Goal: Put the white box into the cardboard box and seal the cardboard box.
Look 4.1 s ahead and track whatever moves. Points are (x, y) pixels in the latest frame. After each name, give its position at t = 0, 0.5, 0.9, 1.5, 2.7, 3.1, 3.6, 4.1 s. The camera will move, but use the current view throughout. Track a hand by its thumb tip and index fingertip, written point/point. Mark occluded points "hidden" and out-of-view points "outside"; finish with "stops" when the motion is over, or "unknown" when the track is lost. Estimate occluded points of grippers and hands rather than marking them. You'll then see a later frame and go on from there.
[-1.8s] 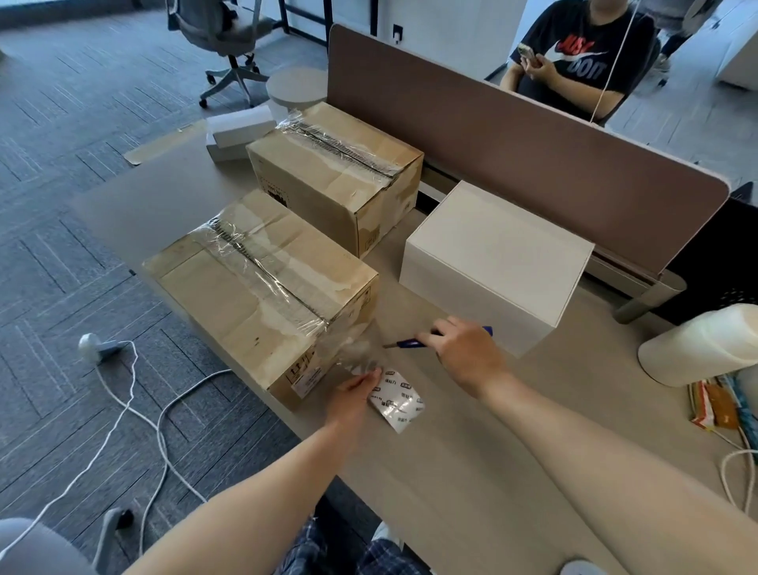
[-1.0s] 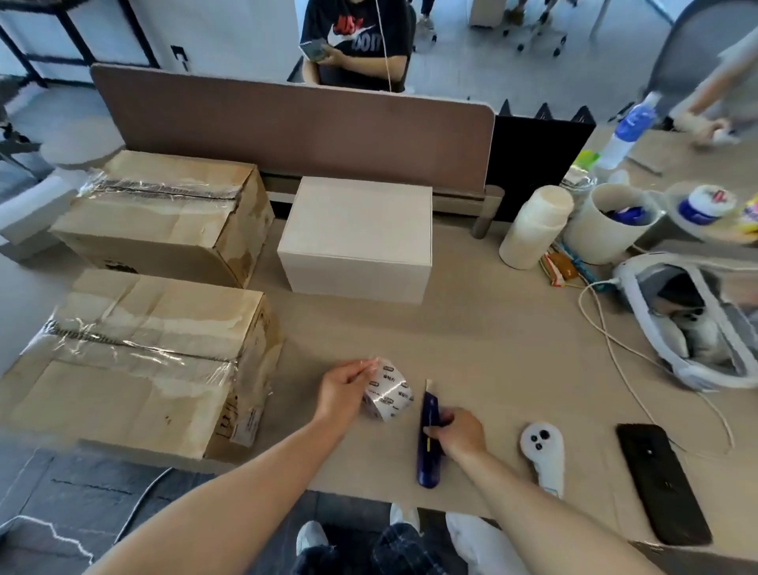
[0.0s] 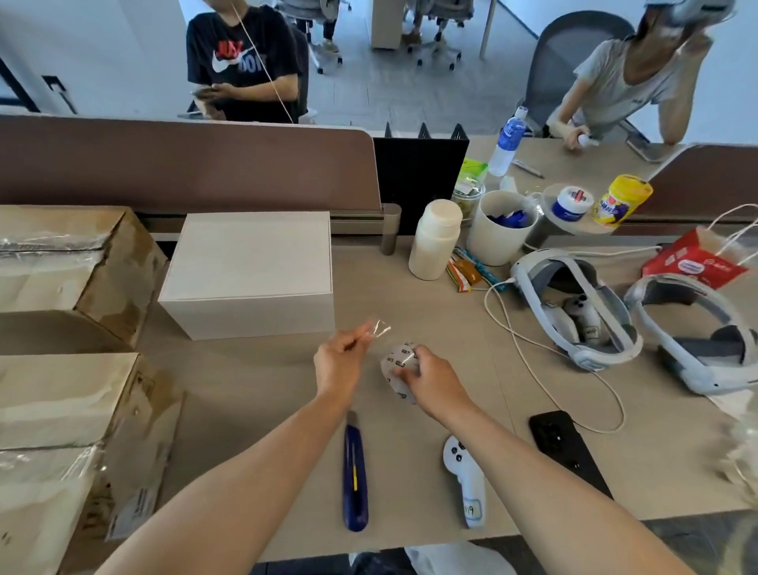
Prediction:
roll of clear tape: (403, 371) (436, 351) stops
brown cardboard box: (73, 462) (73, 462) (73, 462) (73, 462) (39, 455) (42, 457) (53, 458) (58, 456)
left hand: (371, 334)/(371, 321) (381, 365)/(384, 360) (368, 376)/(371, 369) (164, 359)/(172, 336) (67, 435)/(106, 399) (75, 432)/(113, 390) (82, 428)/(118, 389) (85, 429)/(117, 388)
right hand: (396, 363)/(404, 350) (421, 359)/(426, 342) (414, 364)/(426, 343) (248, 358)/(249, 335) (147, 438)/(146, 439) (203, 421)/(196, 422) (172, 431)/(166, 432) (166, 453)/(168, 437)

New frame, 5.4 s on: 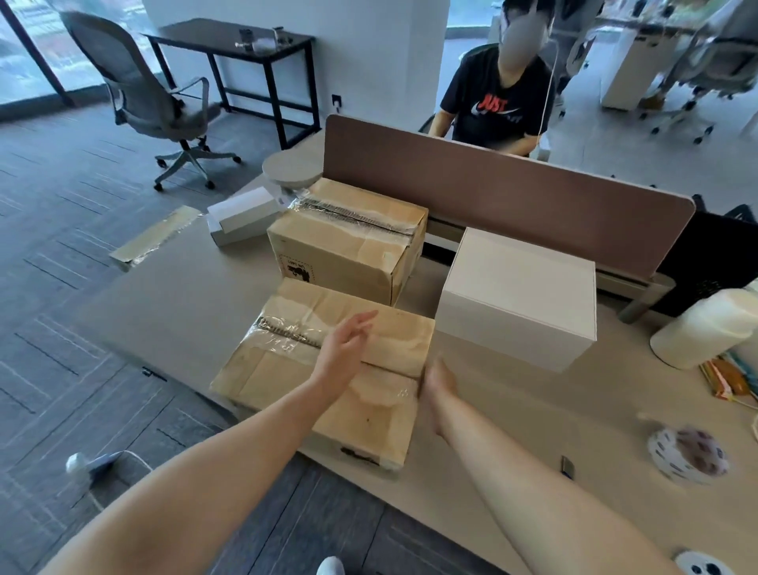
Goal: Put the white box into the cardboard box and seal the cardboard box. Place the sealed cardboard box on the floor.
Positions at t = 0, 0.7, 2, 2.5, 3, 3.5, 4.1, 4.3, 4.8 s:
brown cardboard box: (328, 370) (336, 371) (290, 356) (108, 322) outside outside (37, 206) (86, 196) (165, 195)
left hand: (366, 333)/(380, 313) (307, 357)/(333, 339) (218, 303)/(197, 289) outside outside outside outside outside (75, 112)/(90, 108)
right hand: (435, 351)/(408, 360) (340, 366)/(358, 332) (331, 314)/(355, 327) (111, 249)/(148, 241) outside outside outside/(20, 137) (34, 127)/(67, 131) (107, 135)/(133, 150)

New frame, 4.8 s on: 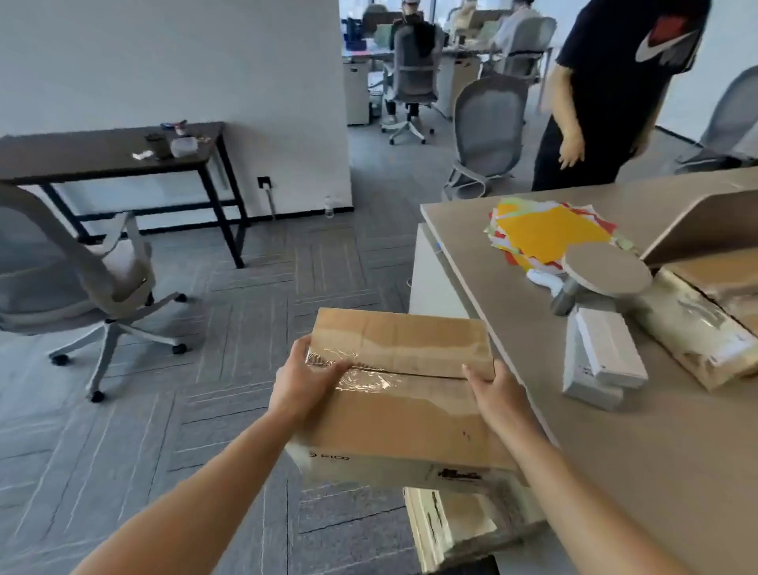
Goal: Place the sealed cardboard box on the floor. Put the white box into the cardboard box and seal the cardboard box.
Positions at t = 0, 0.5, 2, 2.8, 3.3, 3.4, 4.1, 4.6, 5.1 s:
brown cardboard box: (399, 395) (453, 415) (489, 432) (521, 420) stops
brown cardboard box: (705, 314) (705, 314) (705, 314) (705, 314) (705, 314) (705, 314) (718, 317) (687, 330) outside
left hand: (352, 357)/(317, 336) (436, 357)/(423, 329) (491, 375)/(477, 345) outside outside outside (748, 275)/(719, 249) (729, 302)/(688, 285) outside
right hand: (465, 361)/(488, 359) (533, 440)/(542, 454) (538, 482)/(568, 508) outside outside outside outside outside outside

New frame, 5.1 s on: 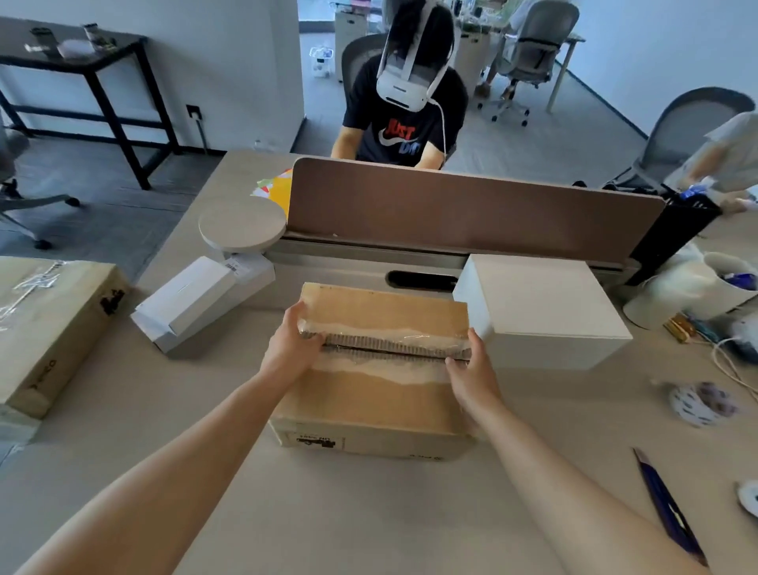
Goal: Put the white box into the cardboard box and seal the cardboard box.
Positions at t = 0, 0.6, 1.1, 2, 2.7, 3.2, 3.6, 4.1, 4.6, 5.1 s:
brown cardboard box: (377, 368) (401, 398) (400, 392) (409, 416) (404, 409) (411, 439) (406, 423) (406, 413) (397, 432) (404, 419)
left hand: (320, 332)/(303, 302) (343, 370)/(324, 334) (339, 368)/(294, 360) (299, 361)/(330, 391) (352, 478)/(355, 452) (368, 394)/(365, 372) (361, 366)/(370, 348) (349, 282)/(349, 264) (371, 342)/(350, 318) (394, 383)/(394, 348)
right hand: (451, 356)/(470, 327) (479, 390)/(499, 358) (475, 386)/(499, 392) (574, 382)/(525, 402) (471, 474)/(461, 461) (487, 404)/(487, 381) (487, 375)/(478, 342) (483, 304)/(498, 282) (447, 341)/(444, 323) (421, 368)/(415, 347)

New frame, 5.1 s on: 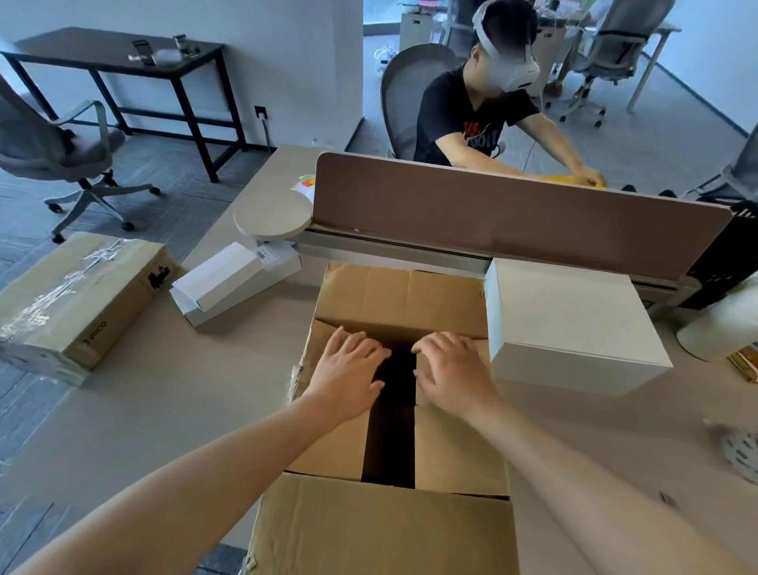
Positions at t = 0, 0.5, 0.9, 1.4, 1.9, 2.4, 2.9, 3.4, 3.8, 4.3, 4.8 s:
brown cardboard box: (393, 415) (391, 422) (396, 417) (394, 429) (382, 420) (385, 412) (370, 398) stops
white box: (572, 324) (572, 324) (572, 324) (572, 324) (572, 324) (572, 324) (572, 324) (568, 322) (567, 323) (615, 287) (548, 275)
left hand: (386, 378)/(392, 343) (383, 404)/(374, 383) (355, 416)/(357, 402) (364, 374)/(352, 371) (307, 383)/(298, 336) (303, 367)/(305, 341) (485, 275)/(477, 255) (539, 295)/(497, 286) (530, 302)/(500, 294) (565, 261)/(539, 252) (494, 228)/(471, 227)
right hand: (414, 366)/(411, 345) (402, 403)/(405, 384) (433, 376)/(428, 366) (510, 388)/(506, 363) (481, 409)/(492, 365) (479, 402)/(488, 368) (541, 330)/(528, 324) (607, 320)/(631, 311) (610, 320)/(613, 326) (669, 276)/(684, 283) (617, 255)/(632, 268)

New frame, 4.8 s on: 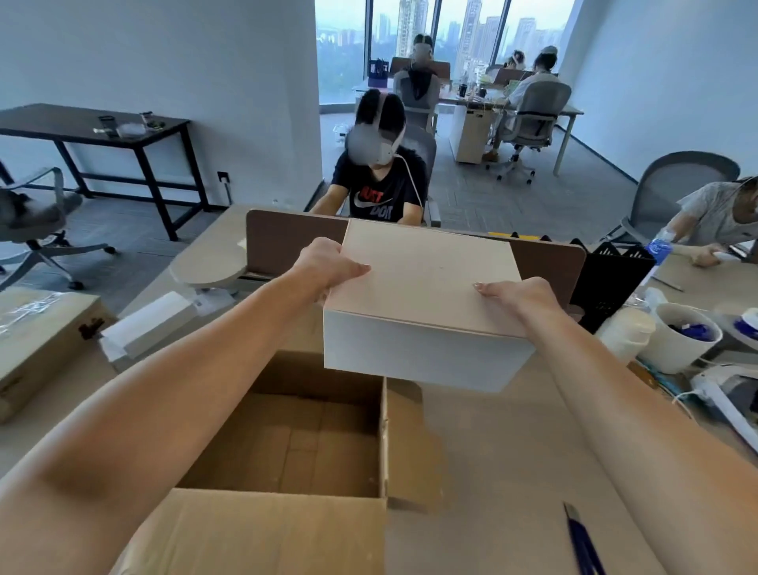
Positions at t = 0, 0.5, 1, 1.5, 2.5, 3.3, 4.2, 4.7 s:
brown cardboard box: (284, 451) (284, 451) (284, 451) (284, 451) (299, 454) (287, 450) (293, 436) (282, 450)
white box: (424, 302) (281, 357) (279, 400) (289, 416) (288, 422) stops
left hand: (371, 265)/(356, 265) (219, 315)/(208, 312) (217, 368)/(213, 350) (223, 405)/(215, 389) (180, 385)/(171, 404) (192, 364)/(184, 346) (275, 400)/(265, 369) (270, 440)/(275, 396)
right hand: (470, 284)/(495, 295) (343, 329)/(379, 344) (330, 379)/(360, 395) (337, 415)/(357, 419) (412, 407)/(415, 432) (435, 398)/(449, 392) (309, 408)/(334, 376) (277, 448)/(304, 396)

